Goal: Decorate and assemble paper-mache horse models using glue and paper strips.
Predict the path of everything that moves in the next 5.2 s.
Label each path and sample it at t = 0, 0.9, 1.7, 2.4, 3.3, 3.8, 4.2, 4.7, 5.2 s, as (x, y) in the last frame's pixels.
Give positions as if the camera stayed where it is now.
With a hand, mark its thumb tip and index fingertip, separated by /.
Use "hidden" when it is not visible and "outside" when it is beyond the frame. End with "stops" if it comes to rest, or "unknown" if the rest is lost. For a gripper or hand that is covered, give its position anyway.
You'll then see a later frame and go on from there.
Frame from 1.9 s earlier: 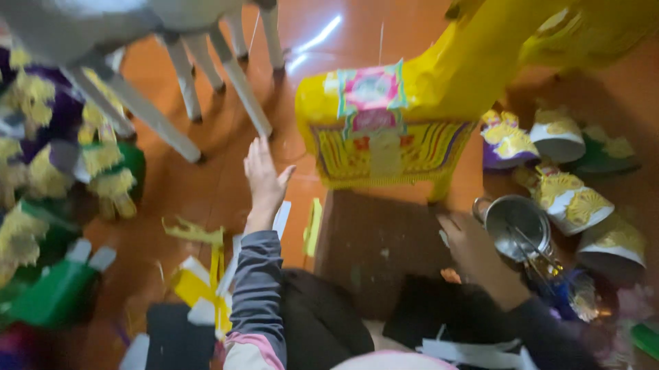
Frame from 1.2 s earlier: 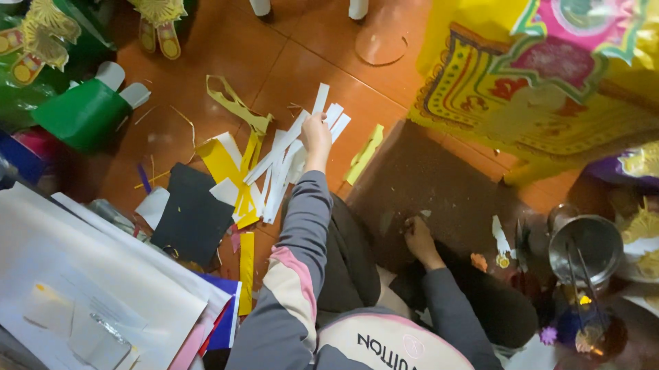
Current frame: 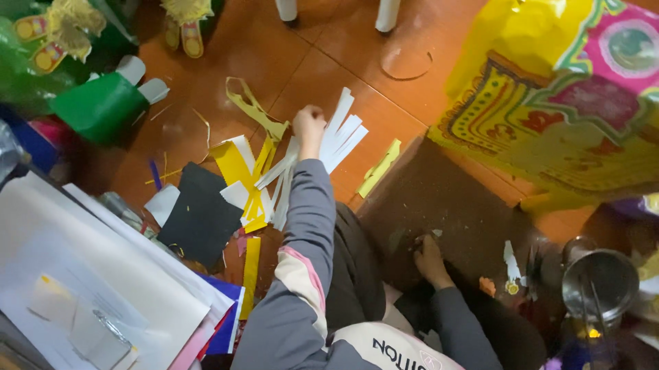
yellow paper-mache horse: (571, 98) (571, 98) (571, 98) (571, 98) outside outside outside outside (658, 130)
white fringed paper strip: (280, 166) (282, 158) (403, 210) (649, 324) outside outside outside outside outside
left hand: (321, 115)/(322, 113) (308, 130)/(303, 129) (407, 219)/(400, 210) (316, 184)/(311, 140) unknown
right hand: (417, 250)/(417, 241) (420, 253)/(419, 243) (422, 229)/(438, 213) outside unknown

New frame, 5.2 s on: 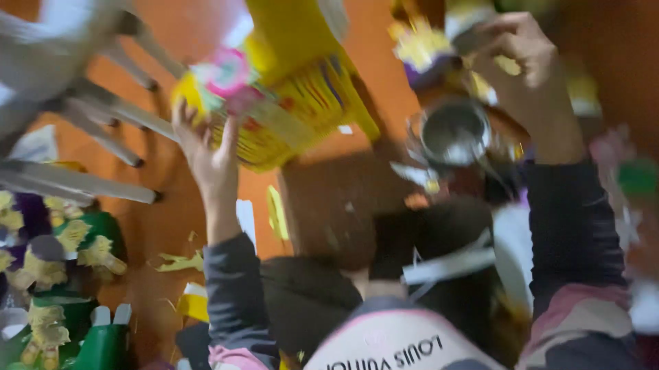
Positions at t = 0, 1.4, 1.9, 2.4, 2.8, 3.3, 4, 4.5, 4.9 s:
colorful paper eye cutout: hidden hidden (554, 169) (547, 169) (533, 167) (382, 204) (374, 182) (367, 163) (337, 162)
left hand: (231, 120)/(183, 100) (287, 258)/(289, 251) (285, 260)/(287, 252) (266, 253)/(269, 244) (316, 234)/(316, 231) (377, 210)/(377, 211) (342, 213)/(347, 211) (359, 183)/(350, 172) (326, 176)/(317, 180)
right hand: (474, 58)/(481, 65) (551, 172)/(566, 164) (556, 171)/(557, 173) (562, 170)/(555, 163) (550, 163)/(541, 160) (394, 196)/(390, 192) (420, 149)/(419, 134) (379, 173)/(370, 163) (347, 187)/(344, 155)

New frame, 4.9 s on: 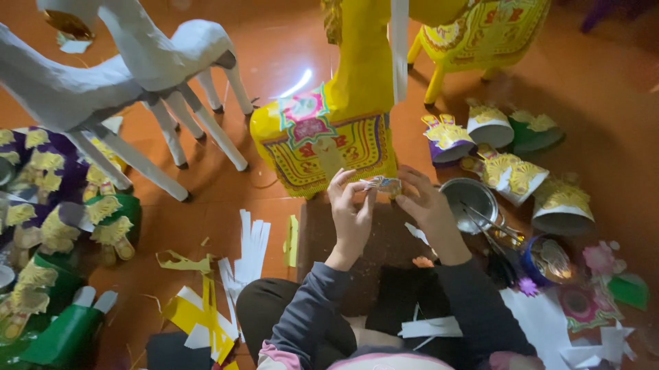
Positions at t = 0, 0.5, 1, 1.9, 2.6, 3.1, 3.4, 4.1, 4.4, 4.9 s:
yellow paper-mache horse: (348, 113) (348, 113) (358, 89) (354, 96) (312, 117) (336, 136) (347, 156) (355, 148) (355, 149) (345, 151)
colorful paper eye cutout: (382, 185) (400, 44) outside (400, 28) (400, 28) (400, 28) (400, 28) hidden hidden hidden
left hand: (374, 189)/(368, 190) (385, 51)/(335, 15) outside outside (355, 227)/(346, 213) (347, 235)/(331, 220) (340, 259)/(335, 240) (260, 141)/(261, 133) (266, 130)/(259, 124) (257, 132)/(255, 125)
right hand: (393, 197)/(395, 174) (410, 38)/(416, 35) outside (446, 68)/(469, 41) (351, 191)/(360, 172) (371, 187)/(386, 170) (375, 202)/(376, 190) (392, 205)/(390, 199) (394, 208)/(398, 208) (372, 202)/(382, 201)

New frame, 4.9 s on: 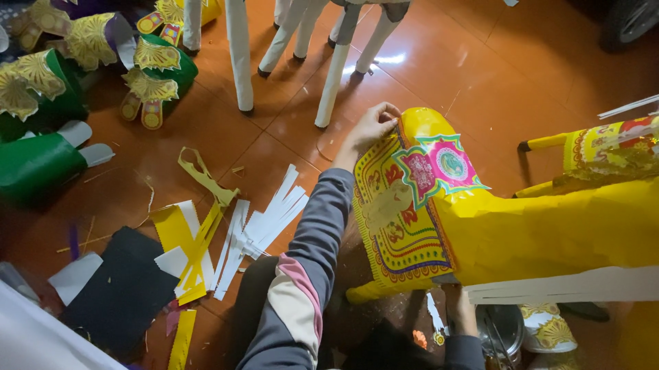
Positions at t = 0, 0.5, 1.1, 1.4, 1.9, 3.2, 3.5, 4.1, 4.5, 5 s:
left hand: (398, 125)/(402, 116) (396, 123)/(398, 114) (404, 123)/(399, 118) (399, 122)/(398, 121) (399, 123)/(396, 124) (401, 120)/(398, 122) (403, 120)/(399, 121) (405, 115)/(400, 116) (386, 113)/(386, 110) (387, 307)/(392, 283)
right hand: (441, 274)/(444, 274) (442, 284)/(442, 285) (429, 283)/(435, 286) (432, 302)/(439, 306) (457, 283)/(542, 310) (455, 262)/(517, 284) (457, 264)/(527, 289) (456, 264)/(526, 295) (472, 286)/(540, 303) (445, 291)/(449, 271)

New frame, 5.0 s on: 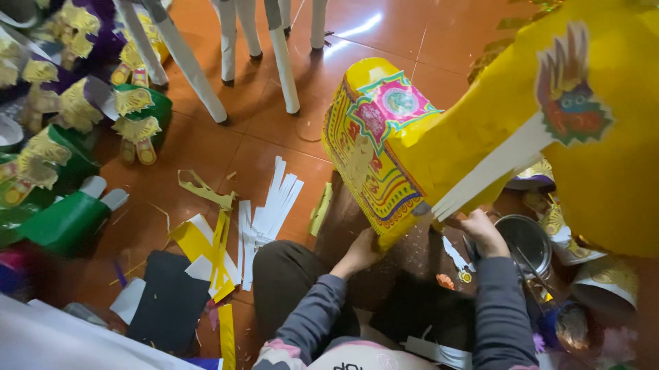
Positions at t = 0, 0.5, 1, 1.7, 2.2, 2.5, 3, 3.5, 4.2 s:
yellow paper-mache horse: (432, 154) (423, 149) (416, 150) (423, 151) (446, 138) (486, 129) (505, 106) (470, 173) (470, 173)
left hand: (385, 253)/(386, 231) (342, 118)/(338, 98) (332, 119)/(334, 107) (326, 169)/(323, 157) (386, 239)/(375, 221) (373, 195)/(362, 184) (365, 205)/(369, 186) (351, 231)/(342, 209) (357, 257)/(353, 250)
right hand: (438, 224)/(439, 205) (435, 208)/(452, 227) (426, 203)/(439, 213) (424, 200)/(426, 199) (440, 223)/(438, 213) (428, 216)/(441, 213) (434, 211)/(450, 206) (439, 237)/(459, 224) outside

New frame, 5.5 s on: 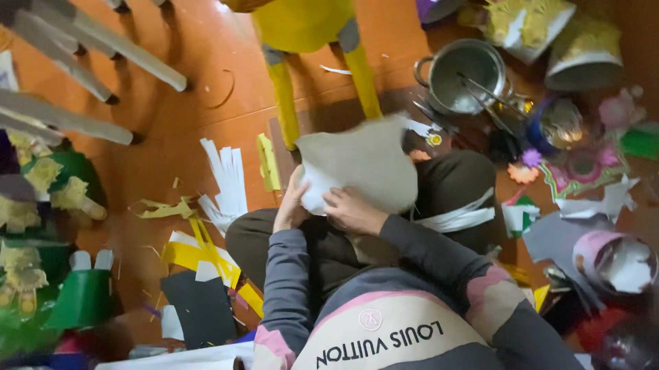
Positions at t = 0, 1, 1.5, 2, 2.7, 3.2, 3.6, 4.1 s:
large shield-shaped white paper cutout: (358, 170) (337, 181) stops
thin dark glue stick: hidden (443, 110) (420, 156) (425, 143) (326, 162) (313, 174) (323, 198) (329, 195)
left hand: (304, 177)/(300, 163) (308, 209)/(282, 181) (371, 206)/(366, 192) (370, 206)/(365, 194) (372, 208)/(366, 194) (371, 208)/(364, 194) (367, 216)/(358, 206) (367, 206)/(362, 198)
right hand: (333, 219)/(322, 206) (466, 130)/(458, 122) (435, 147)/(424, 152) (430, 144)/(421, 140) (345, 160)/(343, 158) (331, 174)/(329, 171) (336, 197)/(337, 195) (350, 186)/(348, 184)

